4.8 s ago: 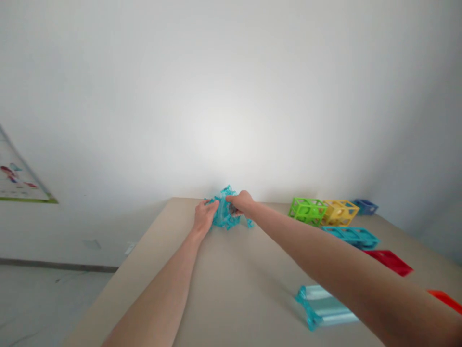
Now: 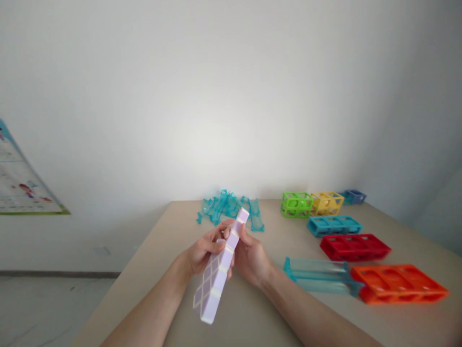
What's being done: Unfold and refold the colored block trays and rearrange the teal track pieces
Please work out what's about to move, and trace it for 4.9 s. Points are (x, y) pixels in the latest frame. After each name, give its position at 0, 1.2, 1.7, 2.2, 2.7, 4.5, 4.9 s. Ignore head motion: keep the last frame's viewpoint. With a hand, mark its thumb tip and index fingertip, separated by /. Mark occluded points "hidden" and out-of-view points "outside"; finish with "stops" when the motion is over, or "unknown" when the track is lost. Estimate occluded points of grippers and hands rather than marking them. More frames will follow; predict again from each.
purple and white snake puzzle: (217, 273) (230, 228) (208, 219) (228, 229) (224, 230) (215, 264) (217, 269)
left hand: (225, 242)/(237, 223) (229, 227)/(228, 228) (218, 222)/(217, 225) (219, 216)/(221, 223) (217, 213)/(212, 219) (226, 219)/(229, 233) (230, 225)/(230, 244)
right hand: (245, 220)/(223, 236) (226, 234)/(224, 232) (222, 240)/(222, 231) (230, 230)/(231, 225) (231, 229)/(239, 224) (235, 224)/(229, 225) (231, 228)/(227, 231)

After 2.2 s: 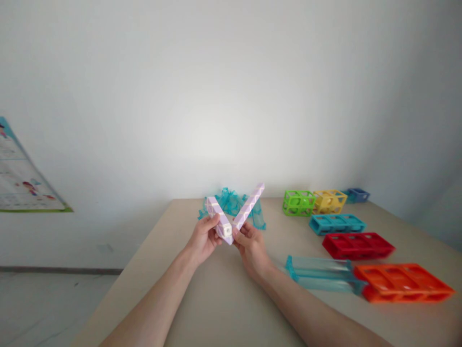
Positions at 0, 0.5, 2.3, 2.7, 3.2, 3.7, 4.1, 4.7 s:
purple and white snake puzzle: (230, 227) (226, 227) (217, 261) (220, 267) (204, 264) (212, 268) (208, 276) (216, 279)
left hand: (221, 214)/(223, 221) (219, 211)/(214, 217) (228, 217)/(232, 231) (232, 223)/(232, 241) (221, 215)/(225, 239) (225, 217)/(234, 236) (237, 232)/(232, 248) (237, 229)/(237, 248)
right hand: (233, 228)/(233, 223) (234, 227)/(241, 222) (237, 222)/(231, 223) (233, 226)/(229, 229) (230, 233)/(226, 229) (237, 229)/(228, 218) (240, 235)/(235, 242) (238, 224)/(235, 222)

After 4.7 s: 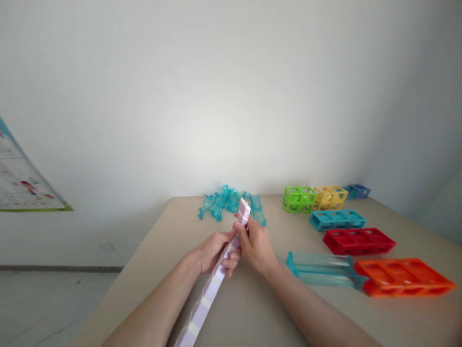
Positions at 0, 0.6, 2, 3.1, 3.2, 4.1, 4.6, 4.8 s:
purple and white snake puzzle: (217, 276) (218, 271) (224, 194) (242, 187) stops
translucent teal track piece: (325, 277) (325, 277) (325, 277) (325, 277) (325, 277) (247, 256) (225, 224) (233, 218)
translucent teal track piece: (320, 261) (320, 261) (320, 261) (320, 261) (320, 261) (260, 256) (263, 225) (254, 218)
left hand: (237, 226)/(238, 245) (241, 229)/(242, 247) (183, 204)/(192, 204) unknown
right hand: (239, 221)/(236, 219) (244, 214)/(238, 226) (227, 199)/(224, 198) (281, 228)/(282, 220) (308, 252)/(307, 247) (244, 227)/(246, 222) (260, 218)/(271, 201) (257, 227)/(253, 209)

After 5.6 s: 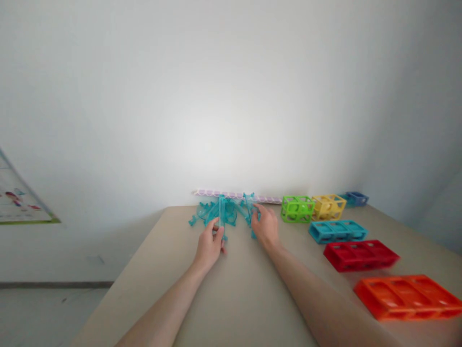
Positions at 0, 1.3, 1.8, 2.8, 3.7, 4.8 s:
translucent teal track piece: (222, 217) (232, 224) stops
translucent teal track piece: (251, 214) (260, 223) stops
orange block tray: (409, 297) (390, 281) (368, 281) (370, 282) (379, 297) (285, 297)
red block tray: (361, 255) (349, 258) (340, 260) (354, 259) (350, 268) (262, 283)
light blue block tray: (338, 231) (338, 231) (327, 234) hidden (343, 245) (241, 271)
green block tray: (298, 208) (298, 208) (298, 208) (304, 247) (293, 307) outside
yellow block tray: (328, 207) (328, 207) (328, 207) (299, 216) (293, 257) (229, 346)
left hand: (223, 227)/(220, 219) (230, 241)/(235, 239) (231, 242)/(236, 241) (232, 243)/(238, 243) (272, 339)/(281, 279) (246, 282)/(241, 274)
right hand: (255, 211)/(253, 204) (339, 264)/(332, 236) (315, 234)/(325, 231) (312, 227)/(303, 229) (340, 249)/(327, 235) (291, 250)/(281, 254)

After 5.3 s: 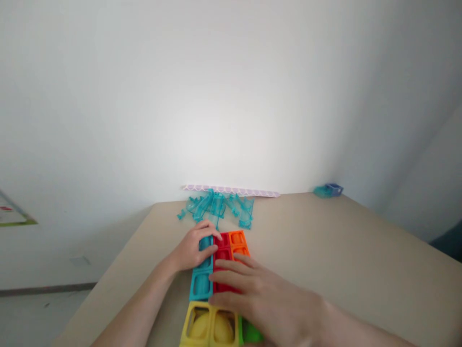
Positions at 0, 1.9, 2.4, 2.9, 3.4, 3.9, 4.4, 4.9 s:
red block tray: (222, 256) (222, 256) (222, 256) (222, 256) (222, 256) (222, 256) (222, 256) (216, 278)
light blue block tray: (204, 268) (198, 257) (198, 257) (198, 257) (198, 257) (198, 257) (198, 257) (197, 275)
green block tray: (252, 334) (268, 314) (270, 315) (273, 317) (267, 310) (267, 310) (267, 310) (277, 318)
yellow block tray: (212, 326) outside outside outside (207, 318) (207, 318) (207, 318) (204, 315)
yellow and green cube pair: hidden hidden hidden (311, 293) (256, 236) stops
left hand: (220, 246)/(221, 242) (251, 316)/(279, 320) (250, 317)/(281, 319) (254, 316)/(280, 323) (239, 277)/(258, 282) (208, 232)/(218, 235) (217, 242)/(229, 238) (246, 238)/(261, 243)

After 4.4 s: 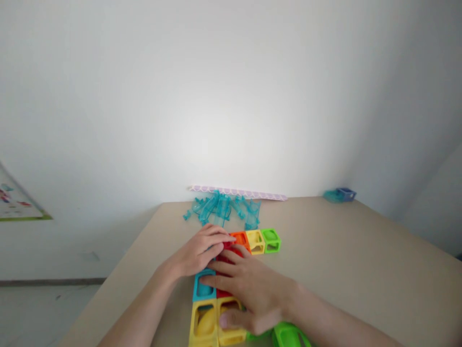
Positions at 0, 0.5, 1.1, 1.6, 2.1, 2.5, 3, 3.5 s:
orange block tray: (242, 247) (244, 256) (245, 256) (242, 260) (242, 260) (244, 260) (246, 259) (272, 254)
red block tray: (225, 256) (222, 286) (224, 286) (221, 289) (224, 288) (229, 289) (231, 293) (254, 272)
light blue block tray: (206, 275) (203, 283) (205, 283) (202, 287) (204, 292) (209, 300) (210, 301) (235, 273)
green block tray: (285, 334) (289, 333) (294, 336) hidden hidden hidden hidden (278, 304)
yellow block tray: (214, 323) (210, 322) (213, 325) (205, 329) (214, 332) (223, 334) (234, 323) (245, 313)
left hand: (223, 245)/(236, 241) (253, 243)/(268, 248) (250, 244)/(264, 247) (250, 242)/(263, 246) (249, 243)/(263, 248) (248, 241)/(261, 243) (247, 241)/(260, 245) (242, 242)/(253, 245)
right hand: (222, 329)/(200, 285) (219, 336)/(198, 289) (223, 345)/(199, 293) outside/(198, 292) outside/(198, 304) (231, 335)/(205, 311) (231, 343)/(206, 310) (258, 331)/(231, 280)

